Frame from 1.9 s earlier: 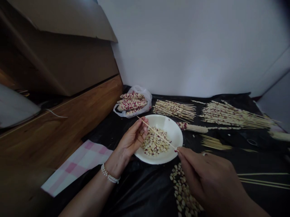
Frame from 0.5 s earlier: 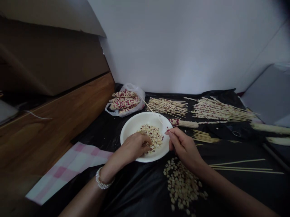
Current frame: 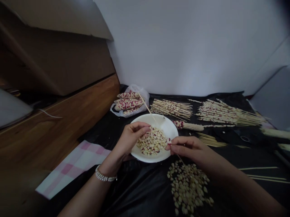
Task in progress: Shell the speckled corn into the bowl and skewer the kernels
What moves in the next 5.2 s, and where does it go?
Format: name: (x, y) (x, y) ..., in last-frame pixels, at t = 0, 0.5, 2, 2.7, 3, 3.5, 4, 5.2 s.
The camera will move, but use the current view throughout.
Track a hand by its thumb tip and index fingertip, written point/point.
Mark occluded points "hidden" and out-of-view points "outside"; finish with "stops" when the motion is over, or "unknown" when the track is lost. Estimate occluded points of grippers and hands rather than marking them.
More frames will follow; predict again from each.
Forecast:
bamboo skewer with corn kernels: (162, 130) (160, 153) (180, 130) (186, 137) (187, 142) (185, 140) (182, 141) (186, 137)
left hand: (151, 129)/(150, 127) (134, 118)/(133, 117) (141, 122)/(140, 118) (143, 122)/(142, 119) (145, 124)/(143, 121) (142, 123)/(144, 119) (152, 131)/(153, 129) (143, 125)/(141, 121)
right hand: (170, 146)/(170, 153) (165, 170)/(169, 172) (161, 129)/(152, 122) (162, 130)/(155, 123) (161, 132)/(156, 125) (159, 131)/(156, 127) (157, 132)/(156, 135) (162, 129)/(159, 127)

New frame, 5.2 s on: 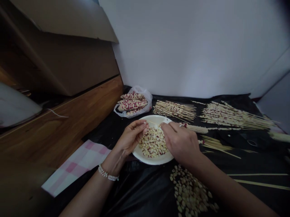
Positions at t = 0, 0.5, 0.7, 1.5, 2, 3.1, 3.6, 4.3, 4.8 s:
bamboo skewer with corn kernels: (190, 139) (191, 140) (191, 140) (193, 143) (192, 141) (186, 139) (191, 141) (175, 126) (176, 127)
left hand: (146, 126)/(145, 122) (147, 124)/(145, 119) (146, 124)/(146, 119) (147, 126)/(146, 123) (147, 126)/(146, 124) (151, 127)/(150, 125) (155, 129)/(153, 130) (138, 119)/(137, 119) (160, 150)/(162, 136)
right hand: (166, 130)/(162, 128) (165, 132)/(160, 127) (166, 131)/(161, 127) (165, 133)/(160, 128) (165, 132)/(159, 128) (164, 132)/(161, 134) (158, 133)/(159, 132) (167, 127)/(168, 128) (170, 129)/(165, 124)

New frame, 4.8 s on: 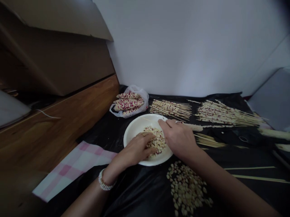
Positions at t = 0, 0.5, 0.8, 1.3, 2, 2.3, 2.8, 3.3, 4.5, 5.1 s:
bamboo skewer with corn kernels: (171, 126) (171, 126) (184, 129) (186, 130) (191, 134) (191, 134) (191, 135) (190, 141) (189, 137) (193, 135)
handful of corn kernels: hidden (148, 134) (142, 130) (141, 131) (140, 129) (140, 129) (140, 129) (141, 131) (141, 137) (139, 138)
left hand: (156, 149)/(158, 135) (151, 132)/(153, 134) (144, 126)/(147, 124) (143, 128)/(145, 122) (141, 125)/(142, 121) (140, 125)/(141, 121) (141, 125)/(141, 121) (141, 127)/(141, 122) (144, 131)/(146, 123) (143, 127)/(144, 123)
right hand: (165, 128)/(161, 123) (163, 128)/(159, 123) (166, 129)/(160, 126) (164, 130)/(158, 127) (165, 133)/(157, 125) (165, 134)/(157, 126) (164, 134)/(157, 126) (163, 136)/(156, 126) (163, 131)/(157, 126) (165, 130)/(160, 132)

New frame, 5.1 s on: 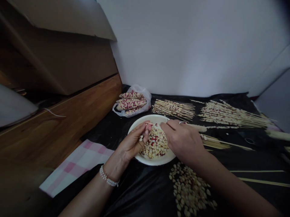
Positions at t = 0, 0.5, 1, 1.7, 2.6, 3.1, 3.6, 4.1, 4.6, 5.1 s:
left hand: (146, 127)/(147, 123) (145, 126)/(146, 121) (145, 126)/(145, 122) (145, 126)/(146, 122) (148, 136)/(150, 123) (146, 130)/(147, 122) (146, 129)/(147, 123) (145, 126)/(146, 120) (146, 126)/(148, 120) (147, 129)/(147, 120)

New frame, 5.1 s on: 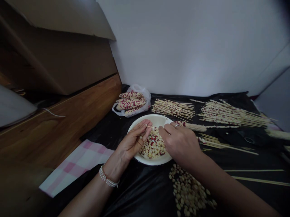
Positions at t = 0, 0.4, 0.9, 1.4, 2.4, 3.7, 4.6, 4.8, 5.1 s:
bamboo skewer with corn kernels: (199, 139) (199, 139) (200, 141) (194, 147) (194, 147) (177, 131) (160, 131) (164, 128) (173, 131)
left hand: (146, 128)/(146, 120) (147, 128)/(147, 121) (144, 128)/(145, 119) (146, 128)/(146, 120) (149, 128)/(151, 125) (133, 120)/(133, 117) (151, 128)/(152, 124) (145, 125)/(147, 121) (145, 126)/(147, 123)
right hand: (167, 133)/(163, 136) (165, 133)/(162, 136) (166, 132)/(161, 132) (163, 134)/(159, 131) (160, 134)/(157, 130) (176, 132)/(185, 144) (167, 132)/(167, 138) (173, 130)/(171, 135) (167, 131)/(166, 124)

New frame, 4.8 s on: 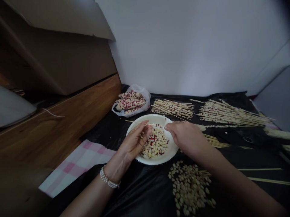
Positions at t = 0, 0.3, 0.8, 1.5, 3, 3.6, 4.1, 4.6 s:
bamboo skewer with corn kernels: (163, 128) (172, 131) (182, 127) (181, 131) (199, 131) stops
left hand: (144, 125)/(147, 121) (144, 126)/(147, 123) (149, 138)/(152, 125) (145, 126)/(149, 125) (145, 127)/(146, 123) (147, 127)/(148, 124) (149, 128)/(150, 125) (148, 136)/(151, 125)
right hand: (172, 129)/(170, 135) (166, 131)/(165, 124) (171, 130)/(165, 131) (166, 130)/(158, 129) (168, 130)/(161, 127) (166, 130)/(160, 127) (163, 130)/(159, 128) (168, 130)/(161, 125)

